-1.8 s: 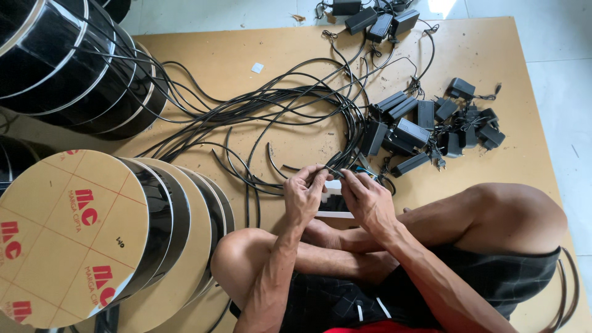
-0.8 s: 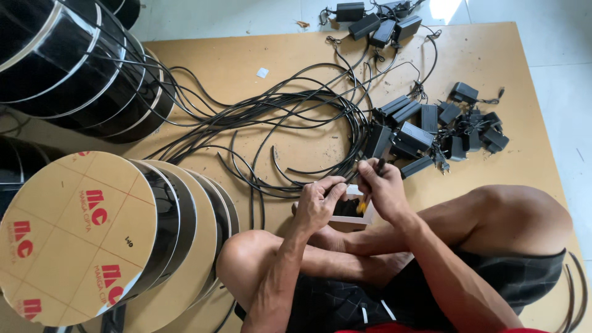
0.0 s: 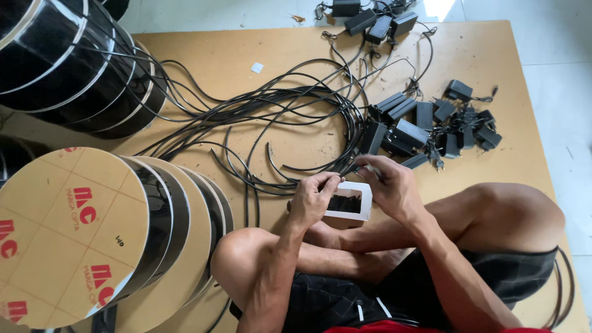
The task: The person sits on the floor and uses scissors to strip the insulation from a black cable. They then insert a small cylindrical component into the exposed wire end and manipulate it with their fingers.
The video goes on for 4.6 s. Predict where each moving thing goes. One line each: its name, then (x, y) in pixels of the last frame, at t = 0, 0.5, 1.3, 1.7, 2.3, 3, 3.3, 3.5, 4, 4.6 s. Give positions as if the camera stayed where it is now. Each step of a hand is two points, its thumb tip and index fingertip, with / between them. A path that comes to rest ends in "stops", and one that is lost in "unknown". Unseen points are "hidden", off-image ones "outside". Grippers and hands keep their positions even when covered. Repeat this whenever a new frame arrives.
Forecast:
yellow utility knife: (375, 173) (349, 178) (346, 178) (344, 178) (344, 180) (344, 183) (343, 184) (354, 178) (370, 187) (380, 181)
left hand: (338, 176)/(344, 182) (336, 173)/(333, 168) (335, 173)/(333, 166) (333, 175)/(331, 168) (334, 176)/(333, 173) (336, 180)/(340, 185) (335, 179)/(337, 193) (334, 181)/(338, 190) (337, 179)/(342, 178) (341, 181)/(344, 176)
right hand: (359, 171)/(354, 162) (352, 185)/(350, 173) (349, 186)/(347, 175) (348, 187)/(350, 184) (348, 187)/(348, 181) (347, 188)/(345, 178) (346, 186)/(340, 177) (348, 182)/(349, 163) (348, 173)/(348, 166) (352, 173)/(351, 168)

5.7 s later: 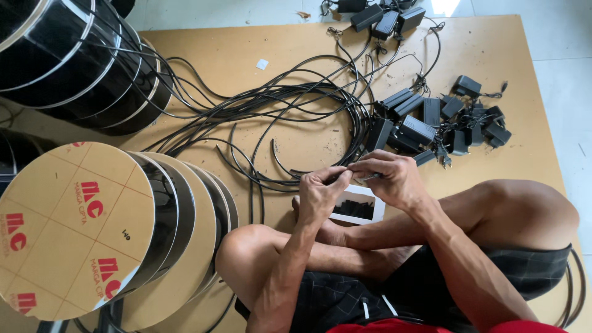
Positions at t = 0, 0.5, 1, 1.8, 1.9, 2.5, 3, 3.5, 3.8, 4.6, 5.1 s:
black cable: (342, 171) (290, 174) (305, 162) (294, 165) (294, 164) (302, 163) (316, 169) (319, 168) (318, 168) (315, 168) (312, 167)
yellow utility knife: hidden (401, 125) (369, 166) (360, 189) stops
scissors with black and pink handles: (391, 178) (391, 178) (383, 172) (374, 165) (379, 163) (406, 166) (376, 202) (372, 200) (371, 201) (359, 197) (356, 196)
left hand: (352, 173)/(351, 171) (301, 163)/(300, 165) (305, 162)/(309, 157) (301, 162)/(295, 162) (302, 161)/(296, 158) (306, 164)/(311, 164) (322, 172)/(324, 168) (325, 170)/(326, 169) (325, 171)/(326, 172) (324, 172)/(329, 174) (319, 170)/(324, 173)
right hand: (352, 173)/(349, 171) (405, 138)/(402, 133) (365, 181)/(363, 174) (385, 173)/(389, 171) (391, 172)/(394, 175) (404, 184)/(411, 166) (377, 230)/(371, 199) (374, 229)/(369, 199) (371, 227)/(366, 197) (359, 218)/(359, 195) (354, 216)/(354, 195)

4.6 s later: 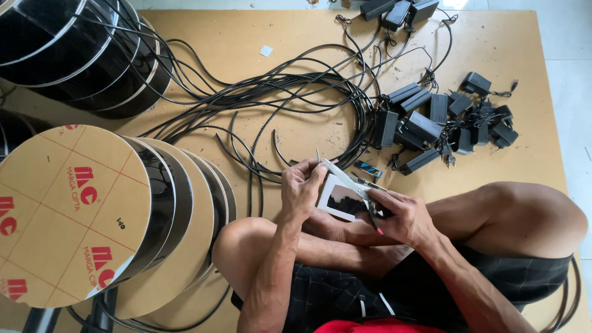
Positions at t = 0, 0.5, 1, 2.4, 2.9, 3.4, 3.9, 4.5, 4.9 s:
scissors with black and pink handles: (363, 193) (359, 193) (360, 191) (423, 126) (382, 190) (380, 192) (380, 190) (373, 190) (367, 191)
right hand: (361, 215)/(362, 192) (356, 213)/(358, 192) (368, 209)/(363, 187) (405, 148)/(418, 124) (383, 219)/(376, 187) (386, 216)/(379, 189) (383, 211)/(379, 187) (376, 212)/(373, 185) (368, 217)/(368, 191)

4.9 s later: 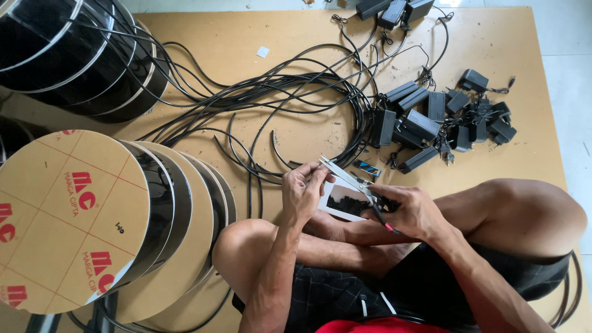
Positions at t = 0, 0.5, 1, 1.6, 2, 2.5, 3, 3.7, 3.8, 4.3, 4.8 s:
black cable: (320, 166) (320, 165) (323, 168) (333, 177) (327, 167) (321, 165) (319, 167) (280, 159) (282, 158) (288, 158) (332, 166)
scissors with black and pink handles: (364, 190) (369, 191) (371, 194) (341, 165) (400, 144) (394, 173) (386, 172) (370, 158) stops
left hand: (328, 167)/(335, 175) (326, 168)/(334, 179) (330, 168)/(336, 176) (341, 175)/(345, 186) (332, 171)/(334, 170) (328, 172)/(321, 158) (316, 180)/(319, 159) (281, 163)/(283, 155) (283, 162)/(285, 156) (290, 162)/(291, 157) (334, 171)/(337, 169)
right hand: (366, 216)/(366, 190) (373, 208)/(368, 184) (370, 210)/(362, 181) (354, 178)/(348, 155) (400, 173)/(403, 146) (402, 179)/(404, 175) (398, 174)/(399, 177) (357, 195)/(350, 195) (355, 203)/(349, 203) (357, 203)/(355, 203) (364, 189)/(369, 180)

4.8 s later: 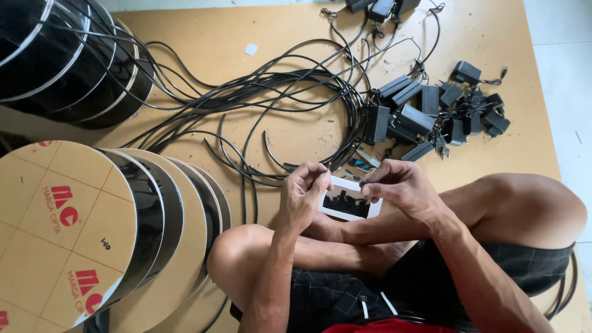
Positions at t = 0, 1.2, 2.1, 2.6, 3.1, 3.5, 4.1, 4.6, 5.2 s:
black cable: (327, 170) (345, 185) (343, 186) (345, 188) (346, 193) (345, 195) (344, 199) (342, 198) (340, 193)
small black cylindrical connector: (364, 184) (365, 184) (360, 183) (360, 186) (358, 190) (358, 192) (359, 195) (349, 202) (349, 191)
left hand: (329, 175)/(331, 173) (346, 183)/(355, 189) (347, 187)/(354, 186) (346, 189)/(355, 188) (347, 194)/(355, 193) (347, 197)/(355, 195) (348, 201)/(356, 201) (343, 198)/(352, 198) (344, 198)/(350, 191)
right hand: (359, 192)/(365, 183) (362, 187)/(361, 179) (358, 188)/(357, 180) (359, 188)/(357, 180) (360, 192)/(355, 185) (360, 194)/(355, 190) (358, 200)/(355, 193) (369, 202)/(361, 184) (353, 197)/(348, 194)

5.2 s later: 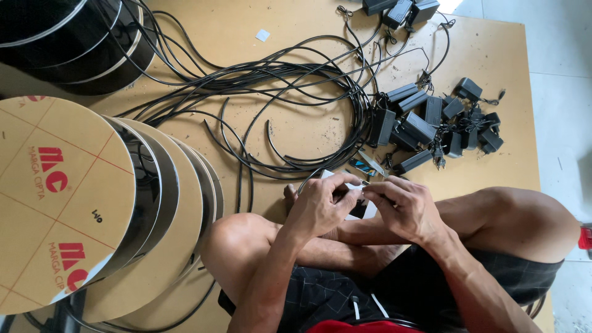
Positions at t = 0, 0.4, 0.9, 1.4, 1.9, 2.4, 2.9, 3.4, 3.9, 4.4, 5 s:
right hand: (365, 193)/(360, 190) (368, 188)/(373, 203) (389, 189)/(370, 166) (355, 192)/(355, 179) (365, 189)/(363, 186) (367, 192)/(363, 187) (372, 192)/(363, 173) (367, 194)/(364, 179) (362, 191)/(359, 184) (362, 192)/(361, 183) (368, 194)/(365, 185)

